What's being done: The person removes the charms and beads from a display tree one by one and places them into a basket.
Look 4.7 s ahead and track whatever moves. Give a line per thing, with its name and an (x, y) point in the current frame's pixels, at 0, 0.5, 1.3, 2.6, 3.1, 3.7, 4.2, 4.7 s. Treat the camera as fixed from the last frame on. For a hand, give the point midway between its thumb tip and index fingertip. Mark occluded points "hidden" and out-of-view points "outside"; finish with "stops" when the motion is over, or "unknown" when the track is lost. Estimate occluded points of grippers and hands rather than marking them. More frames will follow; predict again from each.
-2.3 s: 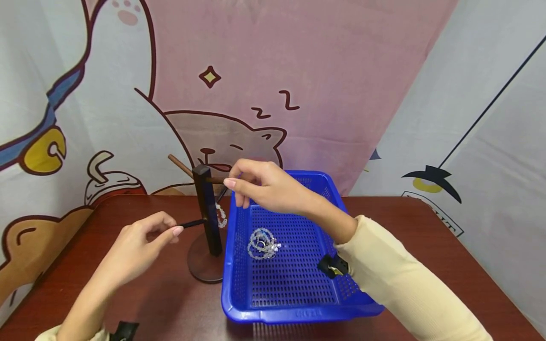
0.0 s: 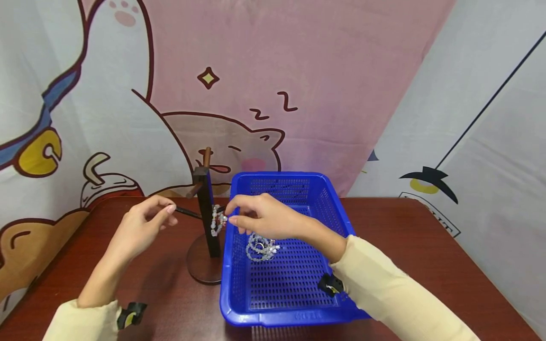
clear bead bracelet with charm: (218, 220) (217, 220) (216, 220) (226, 216) (237, 211) (246, 205) (255, 217) (263, 226)
right hand: (233, 221) (232, 231) (222, 238) (241, 233) (255, 222) (268, 213) (274, 215) (278, 223)

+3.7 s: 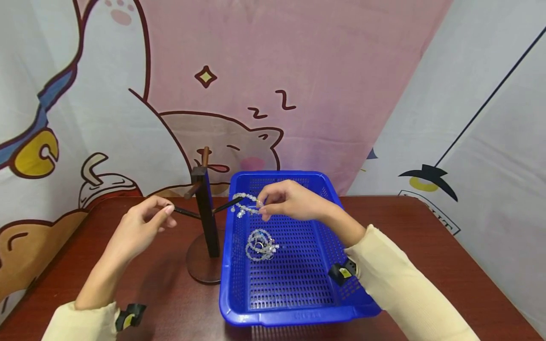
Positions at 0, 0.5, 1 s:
clear bead bracelet with charm: (245, 205) (254, 217) (262, 226)
right hand: (267, 213) (273, 215) (277, 222)

